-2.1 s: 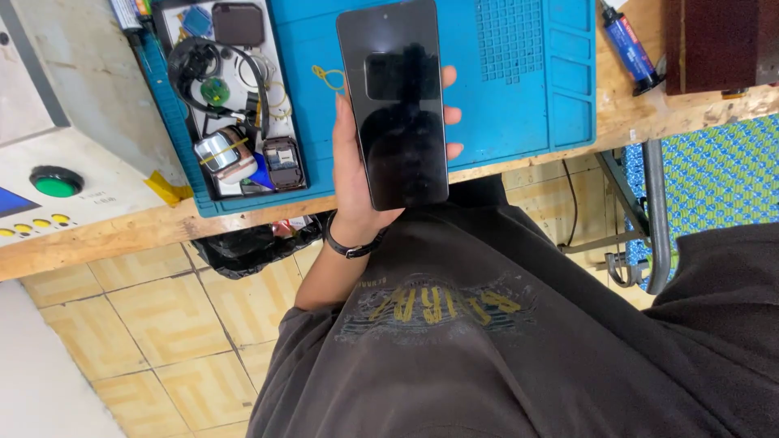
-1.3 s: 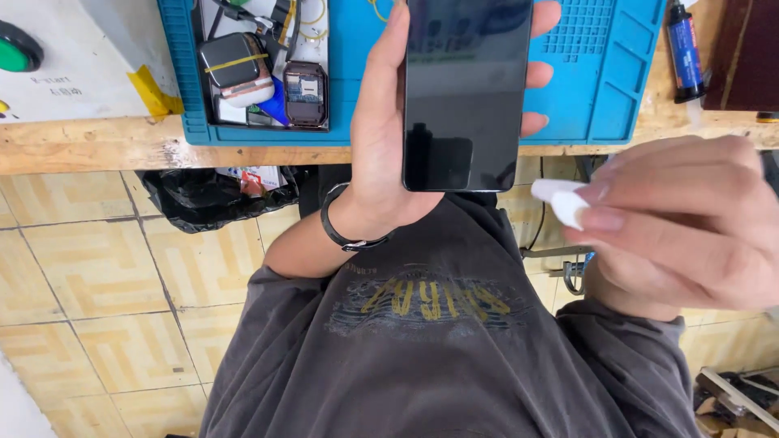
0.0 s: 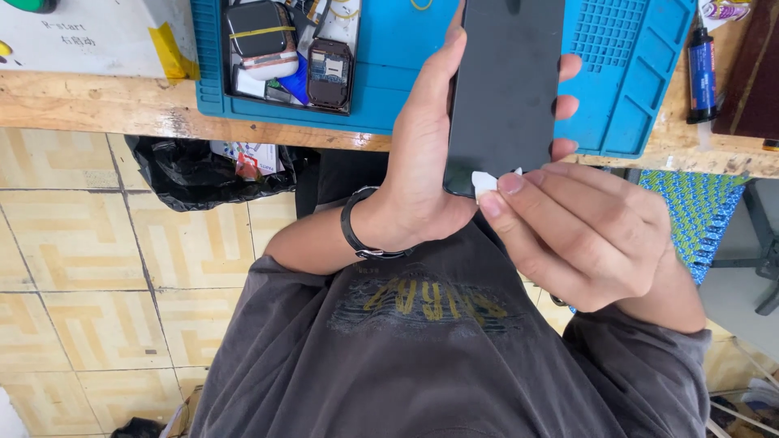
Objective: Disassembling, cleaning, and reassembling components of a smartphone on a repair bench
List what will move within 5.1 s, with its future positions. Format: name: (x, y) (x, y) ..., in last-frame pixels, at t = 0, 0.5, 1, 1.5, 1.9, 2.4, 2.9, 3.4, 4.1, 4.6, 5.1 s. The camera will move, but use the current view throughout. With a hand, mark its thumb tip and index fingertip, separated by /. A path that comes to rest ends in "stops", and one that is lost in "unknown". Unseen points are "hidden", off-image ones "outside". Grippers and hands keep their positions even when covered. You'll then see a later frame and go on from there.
black smartphone with open back: (505, 83) (501, 95) (502, 102) (501, 98) (508, 112) (524, 110) (558, 145) (538, 170) (530, 107) (543, 122) (536, 111)
white cleaning cloth: (487, 184) (494, 195) (527, 212) (518, 206) (627, 210) (529, 214) (572, 130) (556, 49) (659, 16) stops
left hand: (455, 29)/(556, 44) (448, 38)/(532, 41) (456, 36)/(561, 51) (459, 46)/(558, 58) (473, 51)/(573, 61) (494, 46)/(599, 74) (547, 114)/(558, 26) (542, 128)/(547, 53) (498, 50)/(590, 71) (517, 65)/(602, 79) (505, 57)/(556, 32)
right hand: (501, 194)/(493, 199) (487, 198)/(473, 207) (535, 220)/(534, 232) (525, 219)/(526, 239) (639, 216)/(661, 222) (550, 211)/(568, 216) (625, 176)/(626, 136) (623, 52)/(606, 32) (549, 229)/(579, 207) (603, 191)/(580, 202) (530, 252)/(543, 199)

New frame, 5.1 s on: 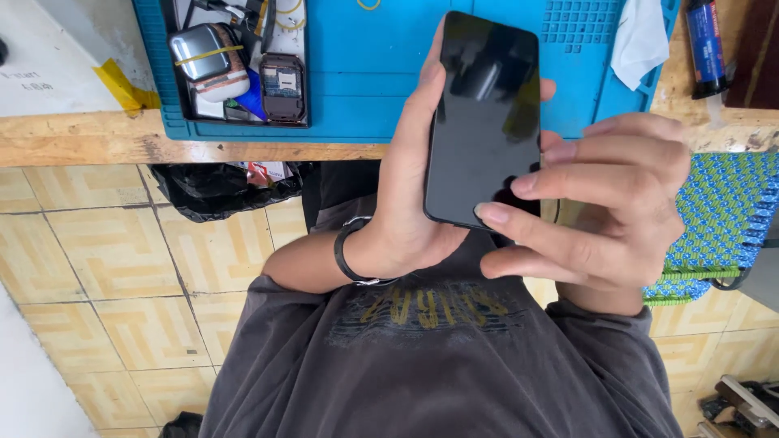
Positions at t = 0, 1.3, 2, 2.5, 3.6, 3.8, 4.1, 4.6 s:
black smartphone with open back: (486, 119) (500, 26) (481, 50) (485, 37) (487, 24) stops
clear plastic film: hidden (525, 49) (479, 40) (479, 14) stops
left hand: (435, 71)/(494, 35) (444, 96)/outside (424, 97)/(430, 8) (442, 61)/outside (413, 52)/(438, 26) (411, 54)/(438, 29) (417, 59)/(437, 29) (426, 69)/(435, 39)
right hand: (486, 271)/(493, 215) (570, 76)/(573, 3) (510, 22)/outside (459, 56)/(451, 51) (458, 47)/(446, 45) (459, 47)/(448, 48) (457, 51)/(449, 49) (464, 50)/(450, 49)

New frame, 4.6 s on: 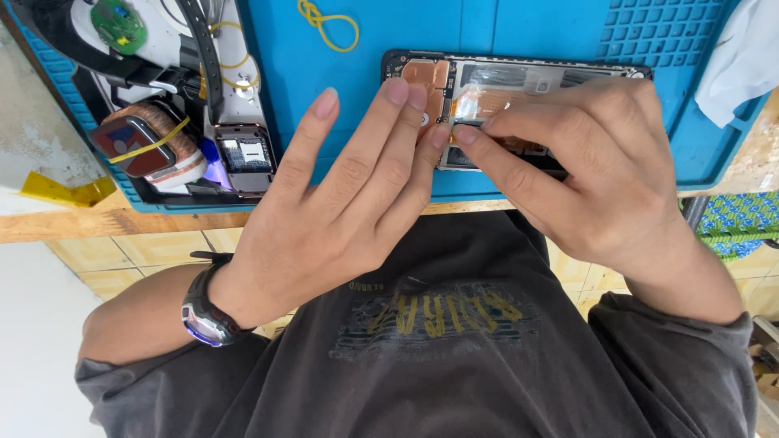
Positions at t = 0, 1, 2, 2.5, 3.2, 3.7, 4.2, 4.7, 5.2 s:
clear plastic film: (511, 89) (523, 103) (518, 90) stops
left hand: (428, 165)/(439, 122) (441, 179)/(443, 138) (425, 180)/(438, 122) (417, 161)/(447, 125) (433, 169)/(443, 128) (445, 198)/(448, 126) (428, 185)/(438, 120) (430, 167)/(444, 126) (433, 164)/(437, 129)
right hand: (482, 138)/(462, 136) (604, 99)/(622, 73) (493, 144)/(455, 142) (490, 145)/(457, 138) (484, 138)/(465, 142) (490, 140)/(462, 139) (482, 138)/(452, 136) (468, 135)/(453, 138) (474, 132)/(458, 141)

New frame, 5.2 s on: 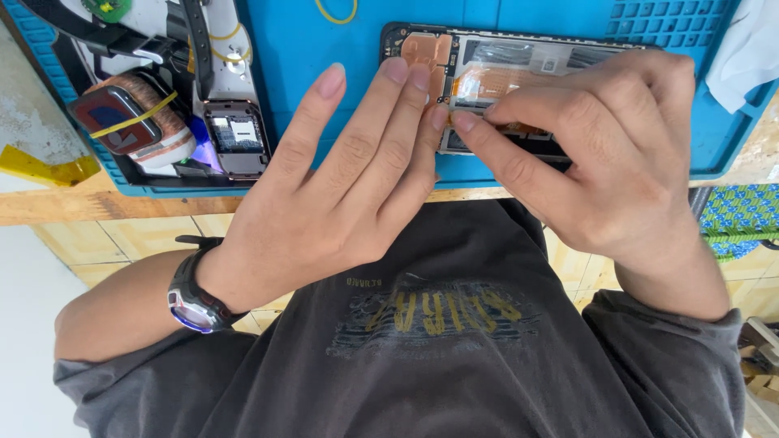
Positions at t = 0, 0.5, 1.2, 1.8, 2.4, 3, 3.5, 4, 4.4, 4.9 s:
left hand: (432, 141)/(436, 104) (437, 180)/(440, 102) (446, 188)/(439, 100) (453, 187)/(443, 104) (429, 130)/(430, 108) (394, 114)/(420, 71) (412, 137)/(428, 78) (444, 164)/(435, 93) (449, 156)/(438, 96) (444, 171)/(441, 102)
right hand: (475, 108)/(458, 117) (472, 109)/(457, 118) (473, 114)/(457, 118) (476, 110)/(462, 115) (465, 121)/(471, 115) (461, 105)/(465, 111) (463, 105)/(458, 113) (462, 115)/(465, 112) (469, 117)/(464, 110) (473, 116)/(464, 116)

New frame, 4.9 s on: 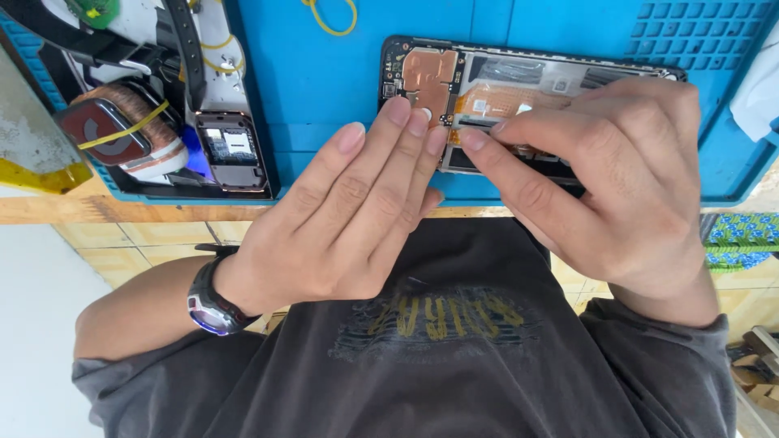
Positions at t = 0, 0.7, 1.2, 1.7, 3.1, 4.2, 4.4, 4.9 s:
black smartphone with open back: (523, 114) (523, 114) (523, 114) (523, 114) (496, 127) (488, 120) stops
clear plastic film: (528, 89) (528, 89) (528, 89) (528, 89) (528, 108) (530, 101) stops
left hand: (444, 199)/(444, 127) (440, 184)/(440, 135) (425, 187)/(436, 137) (426, 202)/(432, 145) (433, 199)/(424, 146) (521, 171)/(496, 97) (519, 178)/(490, 91) (538, 178)/(472, 116)
right hand: (478, 142)/(468, 142) (482, 149)/(473, 158) (462, 137)/(473, 151) (430, 227)/(454, 152) (628, 101)/(655, 93) (640, 71)/(657, 98) (636, 72)/(664, 97) (648, 79)/(669, 101)

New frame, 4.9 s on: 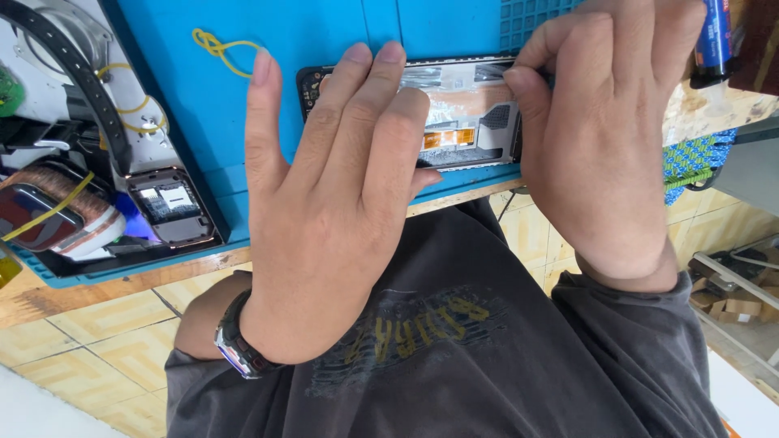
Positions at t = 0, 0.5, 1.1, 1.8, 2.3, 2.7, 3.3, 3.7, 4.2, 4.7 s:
left hand: (473, 148)/(407, 109) (476, 149)/(405, 127) (463, 145)/(402, 126) (462, 140)/(403, 134) (461, 132)/(407, 136) (458, 126)/(404, 135) (431, 104)/(404, 133) (428, 106)/(401, 133) (433, 111)/(401, 134) (436, 101)/(419, 81)
right hand: (532, 54)/(552, 67) (527, 57)/(543, 69) (515, 73)/(545, 66) (511, 77)/(534, 64) (518, 74)/(538, 70) (532, 61)/(556, 78) (523, 74)/(541, 86) (512, 75)/(545, 69) (513, 70)/(530, 76) (502, 98)/(519, 105)

